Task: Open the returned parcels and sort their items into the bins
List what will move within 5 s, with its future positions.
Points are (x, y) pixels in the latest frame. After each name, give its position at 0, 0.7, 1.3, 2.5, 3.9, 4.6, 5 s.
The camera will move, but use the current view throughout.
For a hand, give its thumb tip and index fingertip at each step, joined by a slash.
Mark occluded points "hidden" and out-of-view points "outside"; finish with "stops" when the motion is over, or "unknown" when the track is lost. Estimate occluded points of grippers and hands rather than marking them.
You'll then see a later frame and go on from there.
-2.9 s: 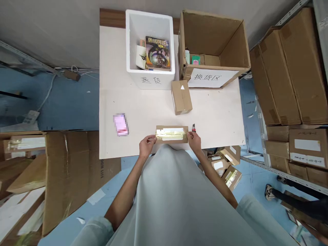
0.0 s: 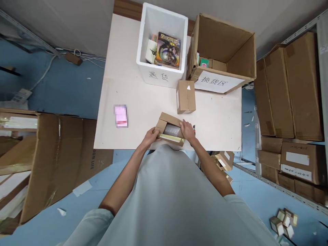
red and black utility knife: (194, 128) (194, 128) (194, 128) (199, 142) (191, 142) (198, 138) (198, 138)
left hand: (160, 132)/(161, 130) (167, 133)/(168, 131) (180, 148)/(182, 142) (179, 144)/(180, 137) (182, 143)/(180, 140) (154, 124)/(150, 121) (158, 138)/(160, 119)
right hand: (181, 123)/(182, 120) (177, 124)/(177, 122) (184, 119)/(182, 125) (196, 142)/(191, 143) (191, 145)/(188, 139) (186, 131)/(183, 129) (178, 129)/(181, 120)

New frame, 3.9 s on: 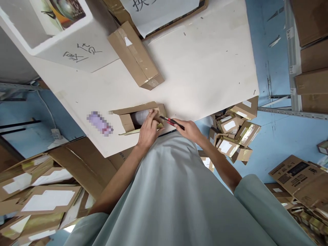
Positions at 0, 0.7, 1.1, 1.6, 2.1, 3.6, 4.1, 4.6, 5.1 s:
cardboard box with yellow tape: (141, 119) (136, 118) (138, 119) (136, 118) (141, 117) (137, 117) stops
red and black utility knife: (173, 122) (189, 109) stops
white foam wrapping bag: (142, 117) (142, 117) (142, 117) (142, 117) (142, 117) (143, 111) (127, 118) (183, 99) (187, 101)
left hand: (165, 127)/(161, 124) (119, 121)/(119, 119) (137, 133)/(124, 112) (136, 130)/(127, 117) (130, 126)/(125, 118) (142, 119)/(146, 114) (136, 120)/(138, 111) (193, 116)/(204, 110) (162, 125)/(166, 115)
right hand: (176, 124)/(171, 118) (159, 112)/(158, 109) (150, 113)/(149, 99) (161, 113)/(154, 100) (167, 111)/(165, 103) (147, 118)/(152, 101) (142, 117)/(142, 114) (189, 102)/(189, 99) (191, 112)/(196, 104)

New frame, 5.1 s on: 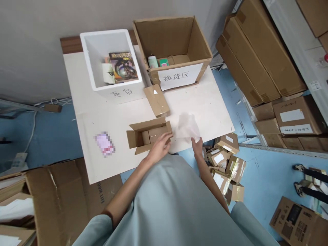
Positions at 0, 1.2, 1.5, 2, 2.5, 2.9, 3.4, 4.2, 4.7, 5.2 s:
cardboard box with yellow tape: (150, 135) (126, 131) (120, 129) stops
white foam wrapping bag: (188, 128) (184, 133) (187, 129) (184, 128) (174, 129) (168, 134) (178, 132) (188, 123) stops
small pink booklet: hidden hidden hidden hidden hidden (174, 131) (177, 134) (176, 132) (173, 131) (146, 127)
left hand: (171, 142)/(174, 135) (104, 144)/(100, 140) (126, 142)/(125, 136) (165, 137)/(168, 134) (171, 140)/(173, 130) (161, 144)/(161, 137) (164, 144)/(164, 137) (175, 138)/(172, 136) (168, 136)/(165, 135) (138, 135)/(142, 129)
right hand: (190, 136)/(193, 131) (150, 128)/(150, 128) (180, 131)/(185, 125) (185, 133)/(186, 135) (173, 137)/(172, 138) (178, 141)/(177, 137) (192, 132)/(191, 134) (182, 133)/(182, 130) (175, 131)/(174, 130) (154, 125)/(155, 122)

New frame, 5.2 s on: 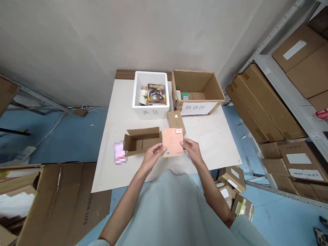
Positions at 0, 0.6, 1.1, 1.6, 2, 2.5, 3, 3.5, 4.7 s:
white foam wrapping bag: (198, 147) (198, 147) hidden hidden hidden hidden hidden hidden (180, 157)
small pink booklet: (173, 142) (168, 137) (164, 142) (163, 145) (164, 140) (165, 139) (164, 145) (154, 100) (158, 100)
left hand: (167, 147)/(167, 143) (170, 151)/(168, 145) (153, 144)/(154, 139) (149, 144)/(147, 148) (152, 141)/(149, 142) (153, 140)/(150, 142) (147, 138)/(150, 149) (142, 113)/(136, 100) (177, 157)/(181, 146)
right hand: (180, 142)/(179, 140) (166, 144)/(164, 140) (169, 142)/(166, 138) (169, 141)/(165, 143) (170, 139)/(171, 136) (169, 137)/(169, 139) (171, 137)/(169, 147) (158, 114)/(158, 107) (187, 154)/(186, 154)

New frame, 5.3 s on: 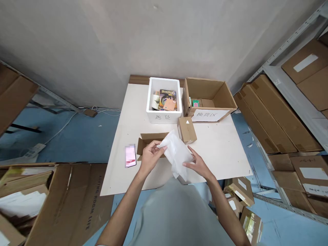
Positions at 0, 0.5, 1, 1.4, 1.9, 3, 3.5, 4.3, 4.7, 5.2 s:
cardboard box with yellow tape: (151, 144) (151, 144) (151, 144) (154, 147) (157, 149) outside hidden hidden hidden hidden
cardboard box with clear tape: (187, 130) (187, 130) (187, 130) (187, 130) (187, 130) (187, 130) (187, 130) (186, 130) (167, 157) (168, 162)
white foam wrapping bag: (177, 154) (165, 146) (155, 150) (160, 150) (160, 150) (160, 150) hidden hidden hidden hidden
left hand: (167, 146)/(164, 146) (150, 148)/(155, 147) (145, 149)/(151, 143) (137, 150)/(132, 143) (142, 150)/(143, 153) (291, 236)/(283, 226) (237, 200)/(233, 196) (155, 167)/(158, 163) (154, 167)/(151, 154) (159, 173)/(157, 166)
right hand: (183, 163)/(186, 146) (163, 140)/(165, 133) (156, 149)/(153, 149) (170, 142)/(174, 138) (172, 148)/(171, 151) outside (250, 203)/(243, 196) (182, 143)/(191, 137) (178, 171)/(178, 155) (180, 169)/(183, 157)

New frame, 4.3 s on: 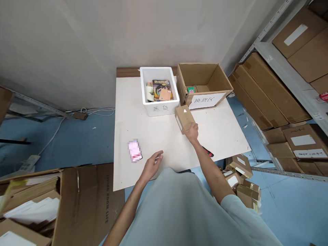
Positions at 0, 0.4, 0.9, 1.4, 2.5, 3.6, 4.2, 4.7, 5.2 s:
cardboard box with clear tape: (185, 118) (171, 147) (173, 151) (176, 150) (178, 152) (181, 150) (168, 153) (178, 155) (176, 147)
left hand: (162, 155)/(163, 152) (160, 157)/(155, 146) (166, 161)/(163, 156) (165, 156)/(162, 154) (164, 158)/(162, 153) (174, 159)/(171, 151) (154, 158)/(152, 157) (167, 164)/(166, 163) (163, 152)/(163, 151)
right hand: (184, 131)/(191, 124) (183, 157)/(181, 143) (185, 155)/(186, 144) (190, 148)/(187, 146) (191, 145)/(190, 146) (194, 147)/(195, 148) (177, 151)/(176, 148) (192, 152)/(193, 152) (190, 143)/(190, 144)

